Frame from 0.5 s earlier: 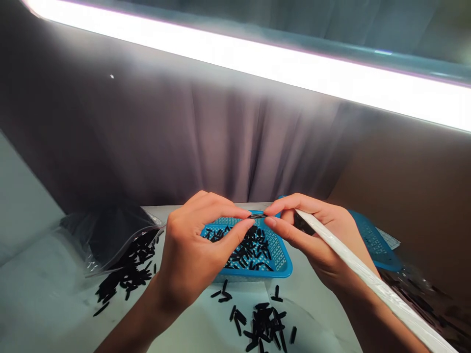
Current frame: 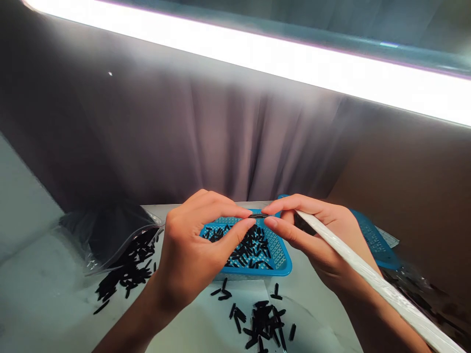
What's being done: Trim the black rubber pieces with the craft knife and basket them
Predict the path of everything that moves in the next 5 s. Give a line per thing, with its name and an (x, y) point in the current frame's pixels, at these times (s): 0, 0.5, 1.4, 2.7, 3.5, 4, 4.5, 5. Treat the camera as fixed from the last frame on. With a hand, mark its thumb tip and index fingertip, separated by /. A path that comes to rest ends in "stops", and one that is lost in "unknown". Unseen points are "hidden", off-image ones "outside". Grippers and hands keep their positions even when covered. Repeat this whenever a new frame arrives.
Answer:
white-handled craft knife: (363, 268) (362, 268) (328, 256) (366, 264) (365, 264) (366, 275) stops
left hand: (246, 216)/(250, 219) (245, 213)/(247, 217) (252, 225)/(258, 232) (243, 211)/(236, 197) (245, 215)/(248, 209) (245, 214)/(250, 210) (249, 215)/(250, 210) (247, 210)/(250, 210)
right hand: (264, 217)/(264, 217) (263, 212)/(262, 214) (250, 196)/(243, 224) (260, 204)/(266, 228) (261, 211)/(267, 239) (259, 214)/(251, 221) (263, 215)/(253, 216) (264, 215)/(256, 216)

